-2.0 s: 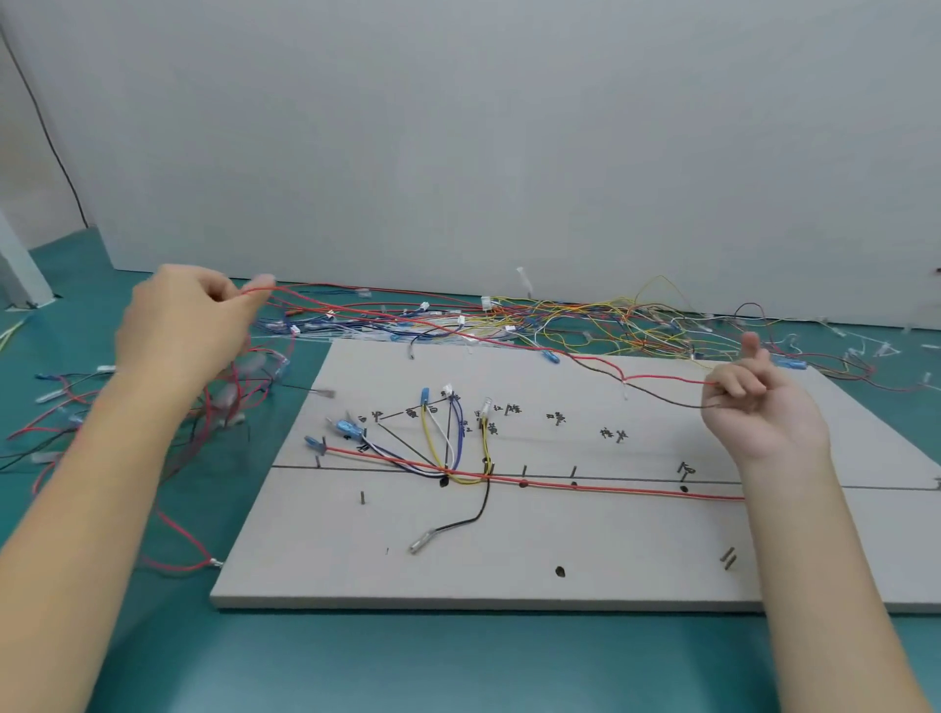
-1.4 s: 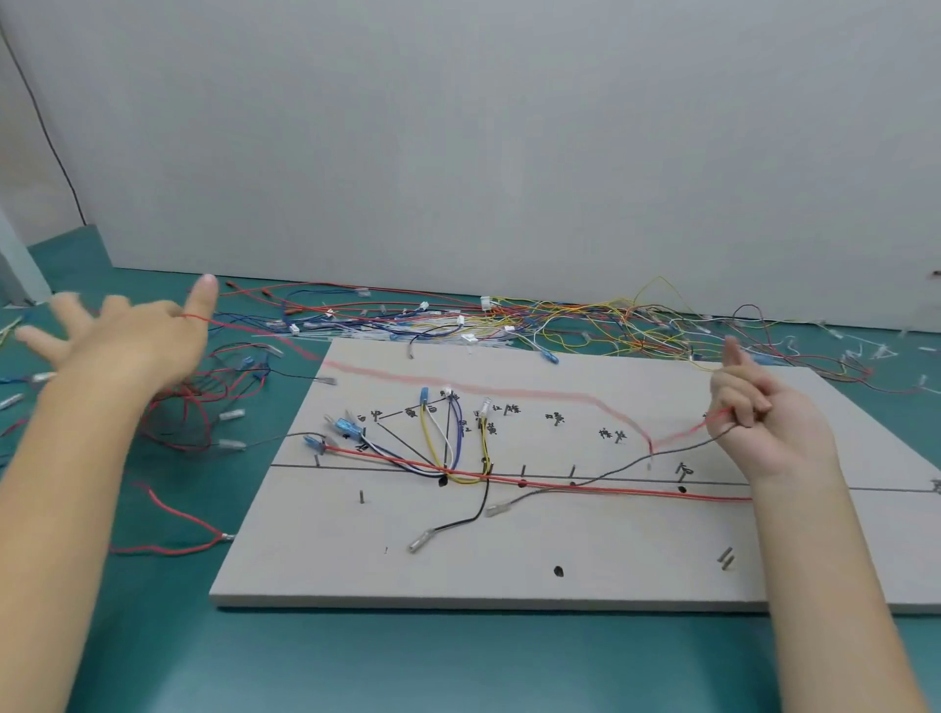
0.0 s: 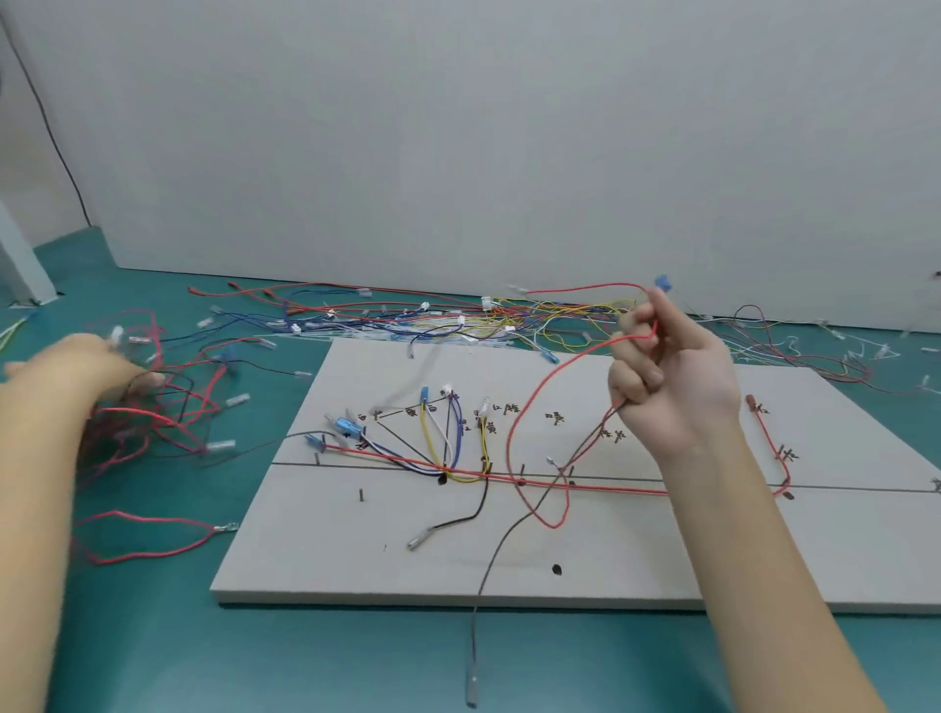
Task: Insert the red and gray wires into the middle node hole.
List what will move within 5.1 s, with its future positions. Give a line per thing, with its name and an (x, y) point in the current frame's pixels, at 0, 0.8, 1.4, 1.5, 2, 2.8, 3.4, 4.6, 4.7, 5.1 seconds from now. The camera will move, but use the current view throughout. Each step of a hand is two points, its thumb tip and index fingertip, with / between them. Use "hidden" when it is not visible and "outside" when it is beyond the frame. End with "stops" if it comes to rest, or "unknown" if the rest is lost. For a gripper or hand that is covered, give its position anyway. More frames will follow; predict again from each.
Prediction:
red and gray wire with blue connector: (566, 470) (583, 462) (612, 502) (614, 505) (605, 488) (593, 538) (553, 500) (535, 474) (533, 478) (567, 461)
tangled bundle of red and dark wires: (140, 412) (110, 397) stops
left hand: (143, 389)/(109, 385) (460, 309)/(467, 388) (454, 319)/(444, 377) (466, 361)/(468, 397) (419, 332)/(447, 346) (480, 363)/(505, 382) (453, 336)/(466, 345) (370, 304)/(381, 297) (374, 317)/(381, 310) (380, 332)/(403, 357)
right hand: (646, 294)/(645, 314) (630, 316)/(628, 341) (595, 356)/(560, 360) (586, 362)/(549, 363) (740, 297)/(545, 341) (539, 377)/(525, 414) (499, 415)/(475, 418) (524, 471)/(508, 461) (520, 475)/(515, 460) (553, 451)/(524, 439)

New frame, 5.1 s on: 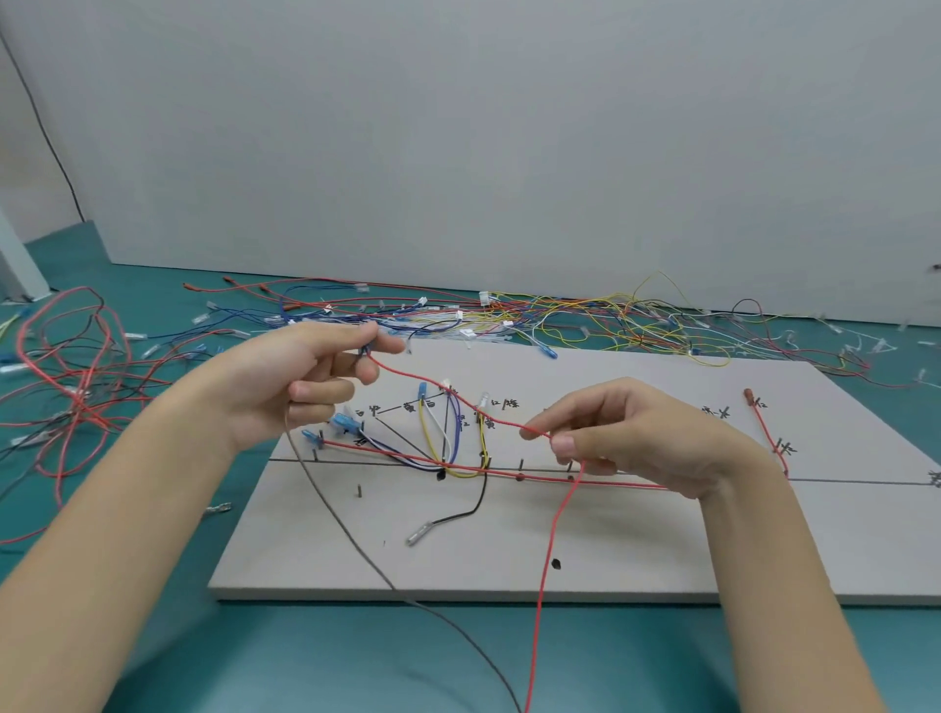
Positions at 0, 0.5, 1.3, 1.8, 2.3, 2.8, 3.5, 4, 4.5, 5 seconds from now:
red and gray wire with blue connector: (566, 456) (562, 460) (515, 432) (577, 376) (528, 435) (530, 471) (546, 460) (549, 456) (545, 452) (538, 472)
left hand: (377, 327)/(401, 353) (369, 314)/(404, 322) (379, 344)/(406, 375) (380, 422)/(380, 443) (339, 453)/(344, 457) (356, 483)/(345, 489) (352, 479)/(371, 485) (399, 470)/(367, 480) (435, 442)/(361, 461) (434, 449)/(383, 446)
right hand: (552, 446)/(523, 435) (567, 451)/(518, 421) (507, 429)/(477, 440) (568, 364)/(553, 360) (536, 433)/(522, 428) (541, 465)/(532, 462) (553, 453)/(545, 443) (552, 451)/(548, 444) (544, 455)/(550, 459) (536, 477)/(557, 482)

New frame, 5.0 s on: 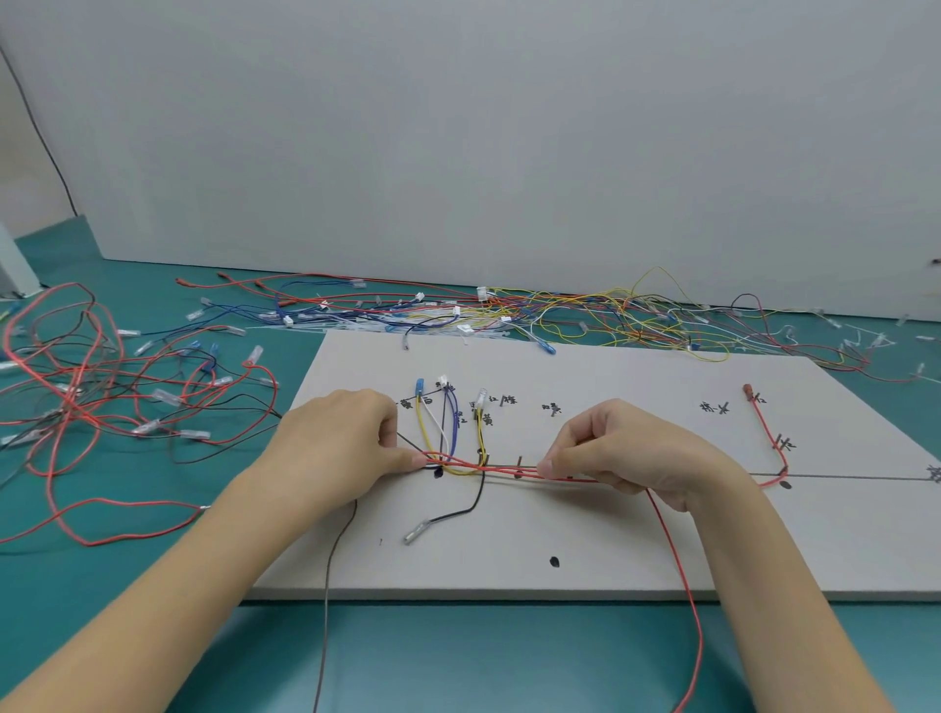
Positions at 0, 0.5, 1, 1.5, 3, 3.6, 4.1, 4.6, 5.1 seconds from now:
red and gray wire with blue connector: (537, 469) (540, 479) (554, 444) (553, 445) (491, 442) (496, 436) (492, 438) (495, 431) (498, 432)
left hand: (431, 446)/(380, 443) (428, 453)/(462, 458) (483, 458)/(455, 459) (486, 454)/(473, 466) (489, 455)/(486, 398) (491, 453)/(489, 398) (491, 455)/(490, 397) (498, 447)/(495, 399) (484, 419)/(493, 400)
right hand: (534, 474)/(556, 479) (548, 491)/(553, 493) (568, 437)/(555, 437) (569, 433)/(552, 425) (499, 384)/(495, 390) (516, 383)/(518, 374) (501, 398)/(502, 408) (511, 389)/(504, 391) (508, 388)/(509, 395)

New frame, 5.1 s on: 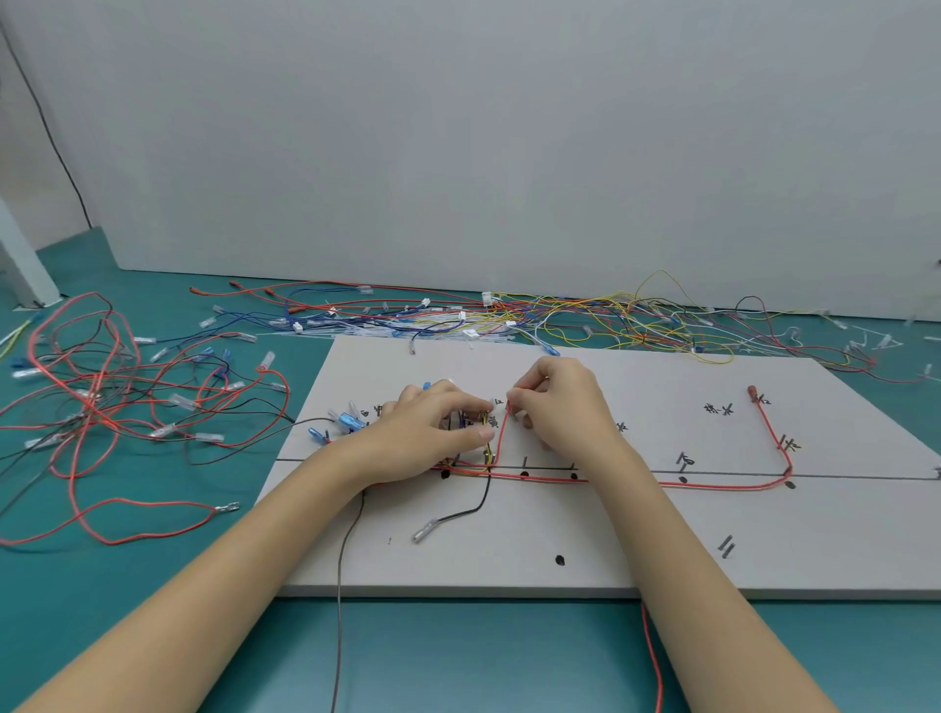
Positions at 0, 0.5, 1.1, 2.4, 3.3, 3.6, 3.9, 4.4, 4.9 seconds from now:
left hand: (490, 421)/(498, 403) (480, 427)/(498, 398) (471, 409)/(492, 394) (480, 422)/(496, 391) (482, 425)/(482, 377) (493, 422)/(494, 388) (507, 466)/(498, 396) (506, 456)/(497, 396) (501, 457)/(497, 397)
right hand: (513, 390)/(514, 397) (509, 391)/(509, 394) (507, 393)/(509, 396) (501, 391)/(501, 396) (487, 394)/(486, 399) (498, 393)/(492, 397) stops

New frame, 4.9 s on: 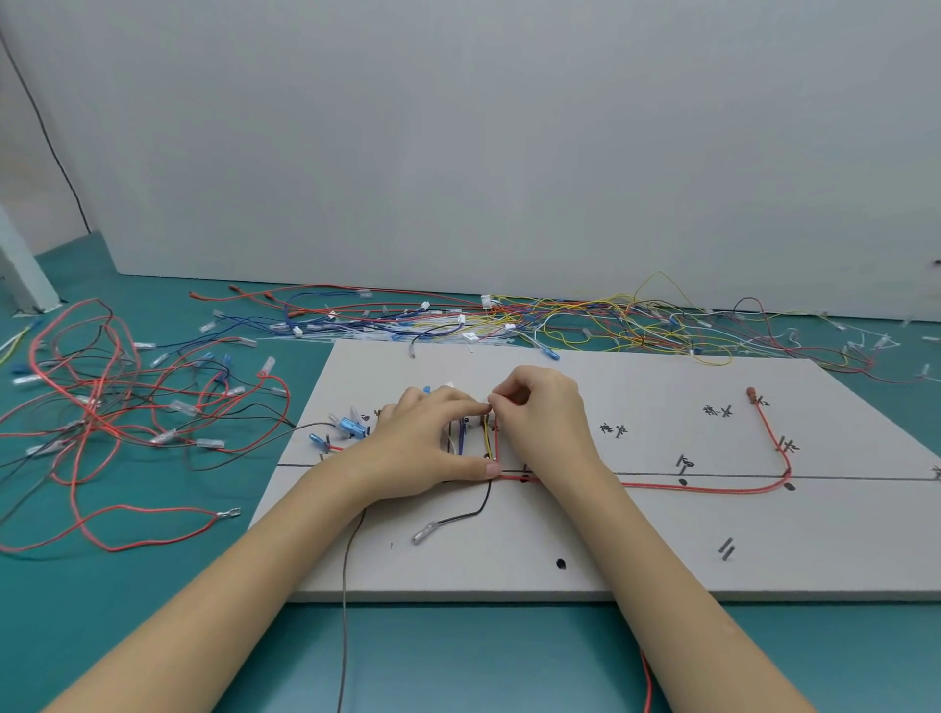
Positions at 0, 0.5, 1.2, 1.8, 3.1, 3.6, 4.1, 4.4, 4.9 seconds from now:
red and gray wire with blue connector: (496, 444) (493, 444) (487, 457) (460, 471) (494, 464) (516, 478) (542, 474) stops
left hand: (502, 460)/(497, 400) (500, 460)/(493, 402) (490, 464)/(488, 421) (464, 401)/(463, 442) (486, 448)/(492, 408) (484, 451)/(502, 406) (514, 460)/(503, 456) (511, 462)/(496, 463) (508, 458)/(493, 462)
right hand: (499, 395)/(494, 400) (495, 403)/(482, 404) (483, 410)/(468, 409) (473, 414)/(453, 402) (518, 481)/(496, 480) (551, 483)/(541, 473) (580, 462)/(578, 466) (578, 460)/(570, 470) (577, 460)/(570, 471)

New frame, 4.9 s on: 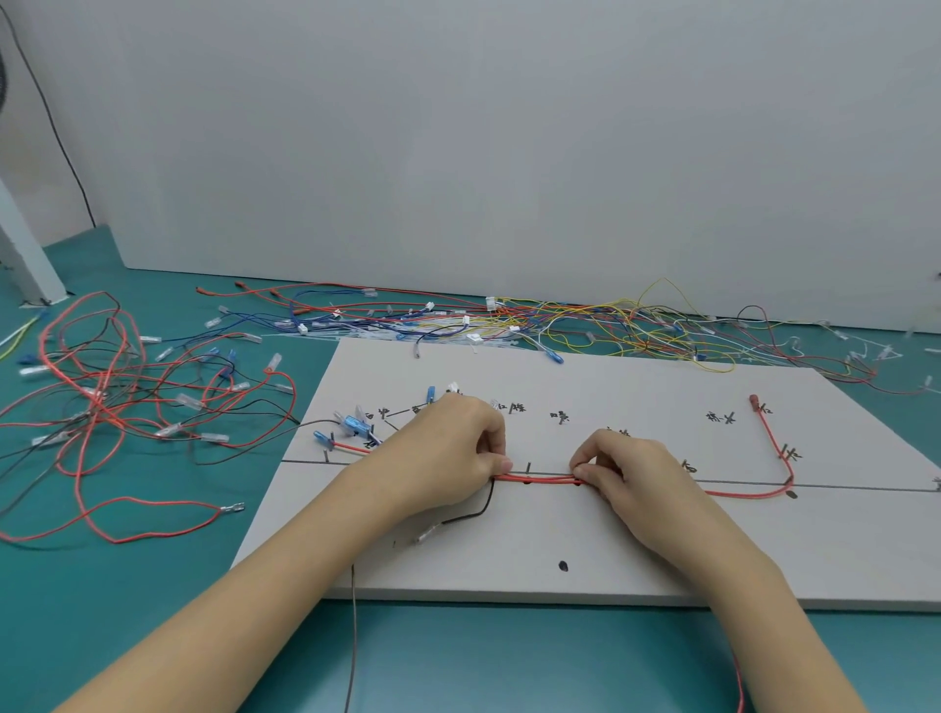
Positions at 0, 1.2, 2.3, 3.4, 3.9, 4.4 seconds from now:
red and gray wire with blue connector: (544, 478) (479, 462) (524, 454) (445, 462) stops
white wiring layout board: (581, 469) (498, 455) stops
left hand: (511, 459)/(496, 463) (482, 437)/(496, 442) (515, 449)/(540, 442) (574, 506)/(580, 460) (580, 510)/(577, 449) (577, 506)/(576, 443)
right hand: (580, 463)/(573, 474) (486, 445)/(479, 449) (652, 373)/(605, 358) (716, 385)/(704, 390) (757, 388)/(726, 379) (769, 397)/(741, 403)

